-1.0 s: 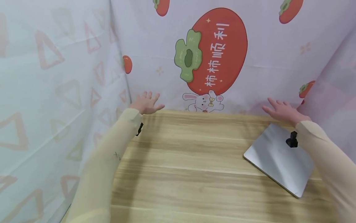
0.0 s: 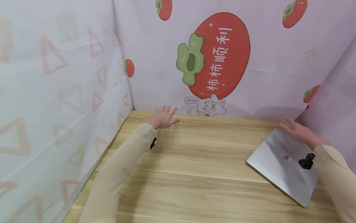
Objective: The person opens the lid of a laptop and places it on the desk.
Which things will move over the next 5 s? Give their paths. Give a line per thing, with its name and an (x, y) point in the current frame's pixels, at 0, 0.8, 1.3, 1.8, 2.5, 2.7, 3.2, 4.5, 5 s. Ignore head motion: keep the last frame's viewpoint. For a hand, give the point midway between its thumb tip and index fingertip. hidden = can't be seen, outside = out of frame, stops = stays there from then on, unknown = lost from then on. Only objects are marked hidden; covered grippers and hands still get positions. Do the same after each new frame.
silver laptop: (286, 164) (286, 164) (286, 164) (286, 164) (287, 164) (285, 164) (282, 163) (276, 163) (274, 162)
left hand: (178, 114) (194, 119) (205, 125) (213, 133) (227, 144) (231, 146) (241, 150) (243, 158) (240, 156)
right hand: (286, 122) (296, 133) (305, 138) (303, 143) (303, 147) (303, 147) (302, 148) (299, 149) (297, 150)

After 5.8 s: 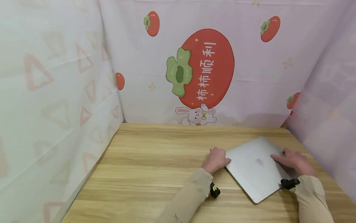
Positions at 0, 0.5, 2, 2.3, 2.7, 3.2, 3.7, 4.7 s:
silver laptop: (258, 167) (253, 166) (247, 166) (243, 166) (238, 165) (232, 163) (228, 163) (218, 162)
left hand: (227, 162) (223, 160) (216, 157) (214, 156) (208, 154) (206, 151) (202, 150) (194, 146)
right hand: (281, 154) (279, 156) (274, 160) unknown

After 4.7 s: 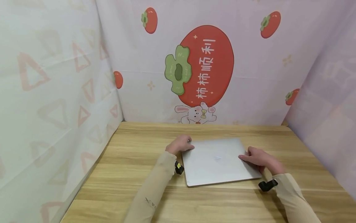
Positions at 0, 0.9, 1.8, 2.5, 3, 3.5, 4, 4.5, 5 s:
silver laptop: (218, 161) (205, 159) (198, 159) stops
left hand: (193, 145) (184, 142) (175, 141) (172, 148) (169, 156) (167, 166) unknown
right hand: (246, 160) (233, 157) (228, 159) (219, 157) (204, 164) (196, 177) (193, 176) stops

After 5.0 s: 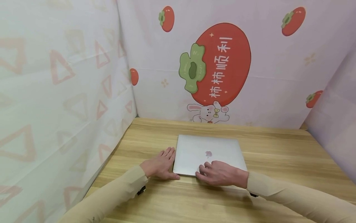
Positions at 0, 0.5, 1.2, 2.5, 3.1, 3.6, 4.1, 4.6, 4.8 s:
right hand: (202, 175) (202, 175) (201, 175) (207, 164) (207, 160) (209, 152) (211, 144) (212, 133) (213, 130)

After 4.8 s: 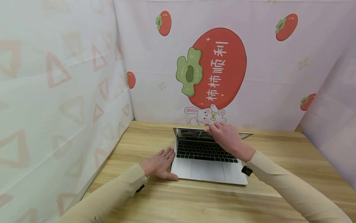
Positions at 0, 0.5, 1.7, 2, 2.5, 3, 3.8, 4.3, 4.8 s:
silver laptop: (209, 154) (209, 151) (208, 146) (208, 145) (209, 144) stops
right hand: (210, 133) (215, 128) (218, 113) (219, 111) (219, 108) (222, 106) (224, 105) (224, 104) (229, 104)

